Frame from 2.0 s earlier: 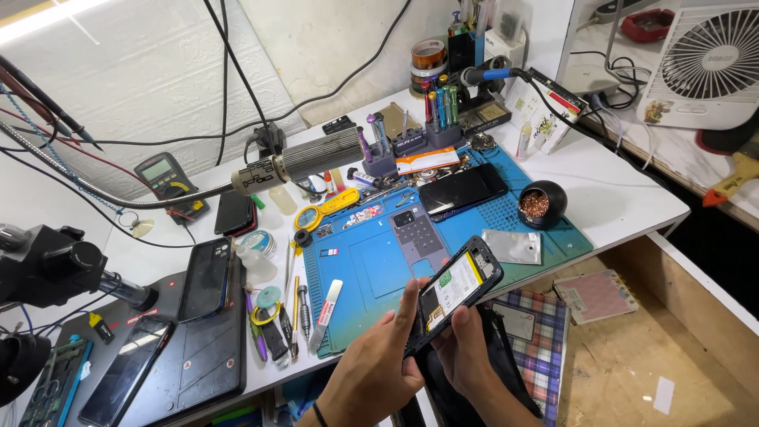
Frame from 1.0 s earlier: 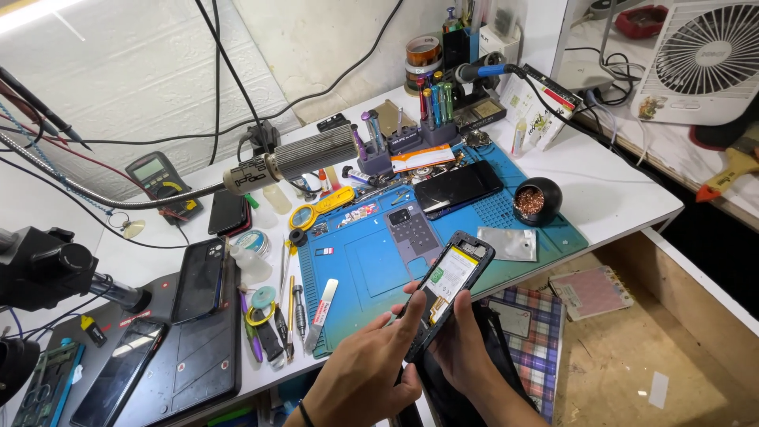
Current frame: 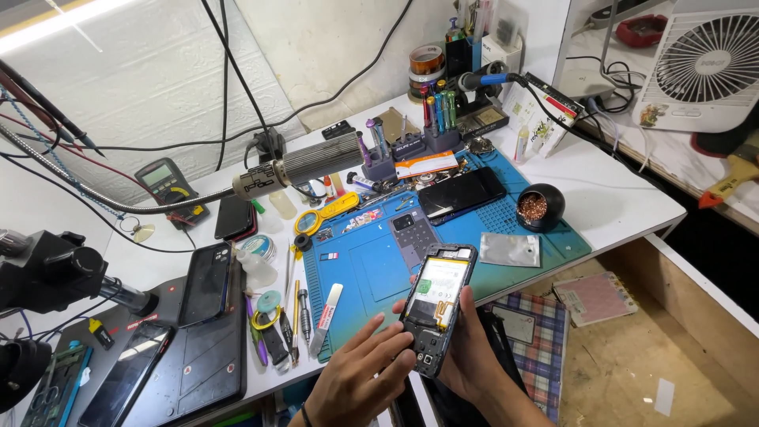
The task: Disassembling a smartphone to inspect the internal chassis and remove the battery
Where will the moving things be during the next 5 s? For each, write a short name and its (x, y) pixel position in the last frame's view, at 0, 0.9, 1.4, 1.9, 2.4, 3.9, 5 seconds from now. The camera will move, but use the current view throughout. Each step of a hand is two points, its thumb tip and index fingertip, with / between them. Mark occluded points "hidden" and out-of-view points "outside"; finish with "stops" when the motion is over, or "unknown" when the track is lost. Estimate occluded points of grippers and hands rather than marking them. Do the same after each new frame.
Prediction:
opened smartphone with exposed battery: (436, 307) (428, 327) (424, 333) (419, 341) (414, 366) (428, 332) (427, 335)
dark plastic phone midframe: (435, 312) (429, 332) (425, 336) (421, 346) (418, 370) (431, 327) (429, 331)
left hand: (411, 374)/(409, 352) (435, 412)/(449, 403) (428, 403)/(457, 415) (413, 407)/(428, 313) (384, 383)/(442, 313) (443, 377)/(390, 285) (437, 381)/(389, 288)
right hand: (468, 288)/(413, 281) (450, 289)/(383, 313) (443, 295)/(379, 323) (432, 299)/(378, 341) (416, 311)/(381, 383) (489, 295)/(425, 284) (490, 291)/(424, 281)

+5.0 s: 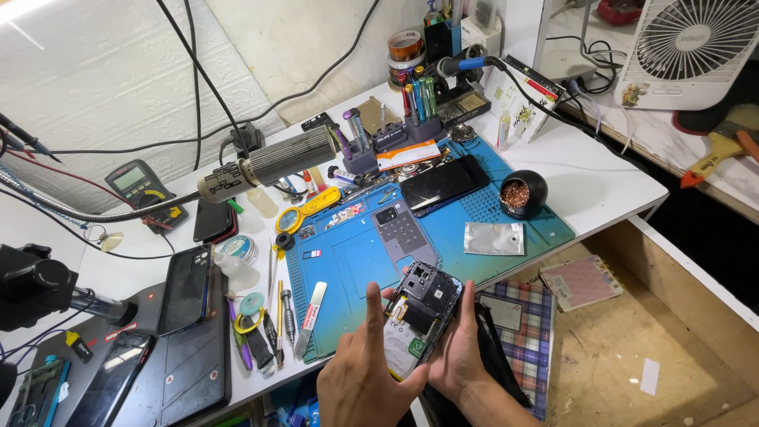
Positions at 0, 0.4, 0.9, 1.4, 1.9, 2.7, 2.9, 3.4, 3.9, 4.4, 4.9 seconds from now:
dark plastic phone midframe: (414, 324) (413, 322) (423, 314) (417, 323) (422, 323) (419, 322) (420, 322) (420, 322) (420, 322) (419, 322) (428, 315)
left hand: (424, 373)/(370, 283) (424, 373)/(363, 287) (441, 362)/(381, 287) (351, 277)/(369, 330) (411, 306)/(387, 332) (404, 298)/(388, 325) (401, 293)/(388, 323) (410, 306)/(382, 329) (412, 309)/(386, 325) (411, 282)/(389, 310) (440, 364)/(382, 279)

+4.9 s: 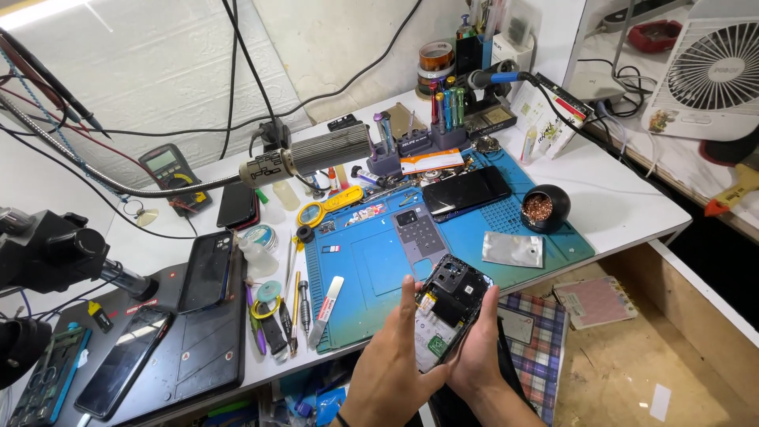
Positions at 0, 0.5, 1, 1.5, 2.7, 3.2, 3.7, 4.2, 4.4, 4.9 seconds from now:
opened smartphone with exposed battery: (441, 321) (437, 328) (451, 315) (447, 317) (495, 260) stops
dark plastic phone midframe: (442, 317) (377, 287) (363, 308) stops
left hand: (454, 363)/(404, 276) (392, 343)/(329, 249) (382, 341)/(330, 282) (405, 343)/(340, 280) (525, 290)/(487, 226) (380, 346)/(372, 328) (359, 367)/(312, 328) (356, 351)/(289, 308) (359, 355)/(297, 306) (349, 366)/(338, 336)
right hand: (496, 286)/(433, 271) (511, 289)/(428, 279) (525, 288)/(457, 257) (518, 290)/(454, 264) (565, 275)/(562, 254) (531, 283)/(528, 256) (448, 309)/(431, 291) (440, 307)/(427, 289) (429, 309)/(414, 294) (431, 308)/(416, 292)

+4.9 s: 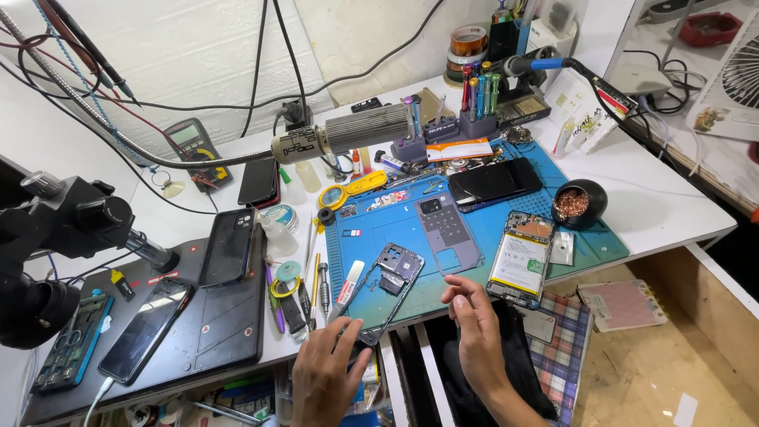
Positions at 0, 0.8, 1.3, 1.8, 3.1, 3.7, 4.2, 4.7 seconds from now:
dark plastic phone midframe: (381, 293) (379, 287) (372, 260) (365, 248) (433, 280) (444, 276) stops
left hand: (368, 351)/(359, 320) (361, 343)/(347, 314) (349, 310)/(343, 296) (341, 278)/(331, 269) (390, 301)/(385, 295) (395, 287)/(397, 271) (397, 292)/(402, 281) (400, 293)/(400, 271)
right hand: (459, 298)/(443, 281) (459, 300)/(445, 281) (459, 299)/(445, 281) (461, 298)/(447, 281) (428, 306)/(417, 287) (438, 295)/(429, 289) stops

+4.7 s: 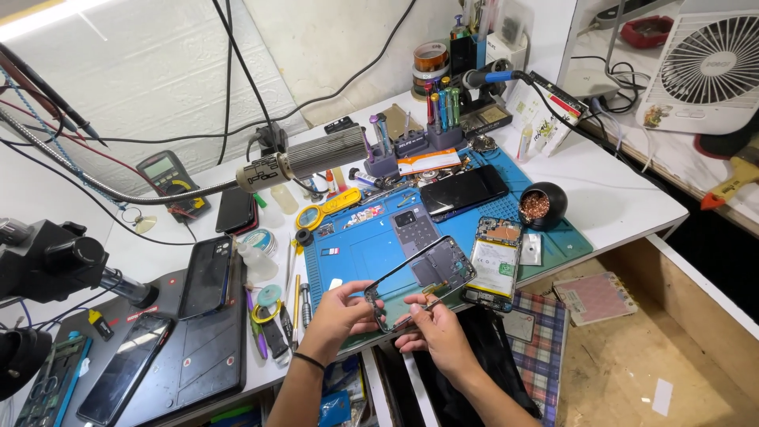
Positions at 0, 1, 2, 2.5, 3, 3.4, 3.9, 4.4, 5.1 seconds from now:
dark plastic phone midframe: (420, 285) (423, 285) (494, 263) (478, 275) (392, 349) (385, 367) (391, 368) (395, 367) (369, 315)
left hand: (377, 306)/(377, 284) (356, 290)/(370, 283) (377, 295)/(371, 304) (381, 231)/(393, 236) (352, 295)/(360, 288) (371, 309)/(377, 311) (378, 307)/(381, 310) (381, 305)/(384, 307) (387, 358)/(334, 293)
right hand: (413, 305)/(406, 303) (415, 302)/(406, 300) (472, 279)/(460, 277) (462, 282)/(446, 273) (406, 339)/(400, 300) (410, 309)/(402, 334) (413, 305)/(411, 331) (414, 304)/(410, 329) (445, 293)/(425, 271)

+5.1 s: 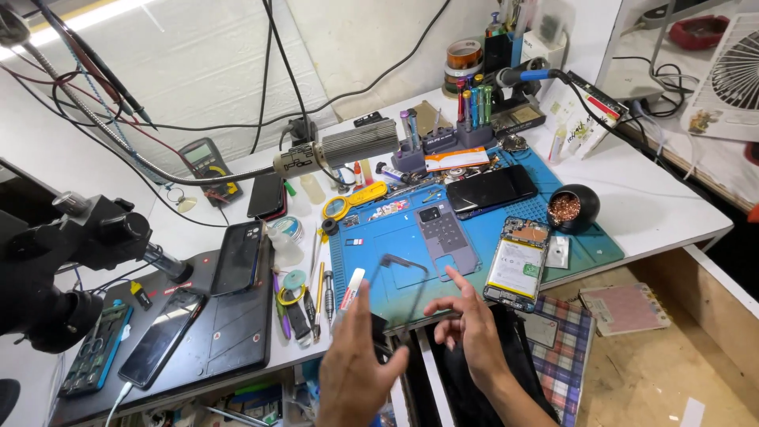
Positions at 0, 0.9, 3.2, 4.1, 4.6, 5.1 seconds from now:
opened smartphone with exposed battery: (517, 262) (517, 262) (487, 255) (407, 332) (420, 346) (425, 350)
dark plastic phone midframe: (390, 302) (388, 244) (435, 232) stops
left hand: (406, 346)/(358, 279) (411, 253)/(378, 219) (508, 285)/(469, 199) (402, 330)/(419, 339) (416, 348)/(427, 370) (421, 351)/(426, 379)
right hand: (466, 286)/(447, 265) (430, 308)/(424, 338) (422, 340)/(420, 357) (412, 319)/(398, 318) (430, 313)/(413, 331) (433, 317)/(426, 338)

